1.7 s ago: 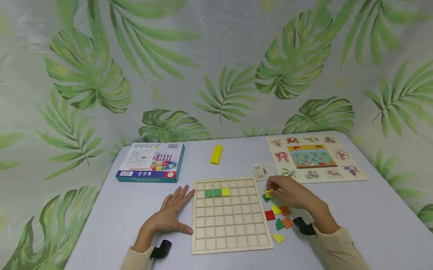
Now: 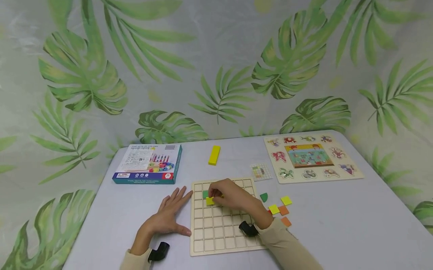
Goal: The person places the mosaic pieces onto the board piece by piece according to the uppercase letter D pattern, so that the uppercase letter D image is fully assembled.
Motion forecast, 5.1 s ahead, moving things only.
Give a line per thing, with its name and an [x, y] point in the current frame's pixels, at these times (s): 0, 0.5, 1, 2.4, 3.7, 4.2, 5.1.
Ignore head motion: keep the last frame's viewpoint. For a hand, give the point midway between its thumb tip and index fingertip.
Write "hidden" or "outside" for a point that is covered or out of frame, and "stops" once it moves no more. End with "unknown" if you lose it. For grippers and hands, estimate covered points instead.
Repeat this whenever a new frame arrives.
right hand: [214, 198] [211, 200] [213, 201] [246, 196] [286, 206] [286, 206] [286, 202]

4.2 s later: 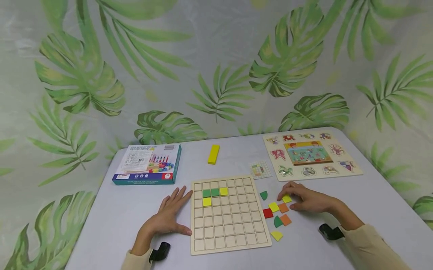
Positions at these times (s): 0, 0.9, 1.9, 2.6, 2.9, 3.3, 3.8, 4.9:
yellow square tile: [287, 199] [287, 199] [254, 198] [219, 200] [211, 204] [209, 208] stops
right hand: [286, 203] [286, 200] [255, 199] [222, 202] [214, 206] [210, 209] stops

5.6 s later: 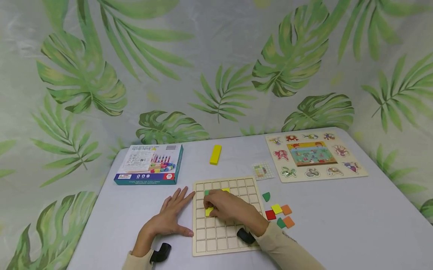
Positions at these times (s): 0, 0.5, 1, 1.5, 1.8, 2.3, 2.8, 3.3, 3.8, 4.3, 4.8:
right hand: [211, 212] [213, 211] [234, 211] [255, 205] [258, 206] [265, 205] [272, 205] [276, 208] [277, 208] [277, 207] [275, 204]

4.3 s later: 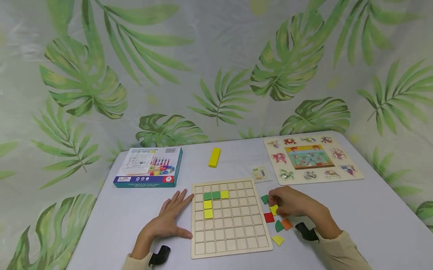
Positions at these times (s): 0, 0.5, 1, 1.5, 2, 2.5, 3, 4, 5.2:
yellow square tile: [274, 209] [273, 209] [264, 208] [240, 205] [224, 212] [215, 211] [209, 219] [208, 224] [209, 224]
right hand: [275, 209] [273, 205] [264, 205] [241, 201] [224, 206] [217, 206] [212, 214] [212, 222] [233, 217]

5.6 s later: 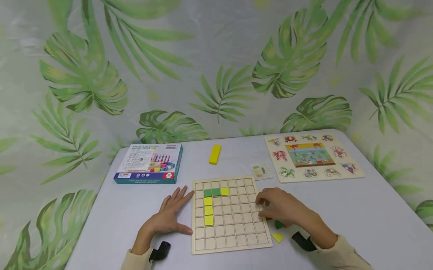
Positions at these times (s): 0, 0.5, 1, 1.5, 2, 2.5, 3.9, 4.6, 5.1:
orange square tile: [285, 210] [285, 210] [285, 210] [283, 209] [284, 208] [283, 205] [215, 227] [213, 232] [213, 234]
right hand: [259, 209] [286, 210] [289, 206] [287, 207] [287, 207] [285, 205] [218, 226] [217, 231] [215, 233]

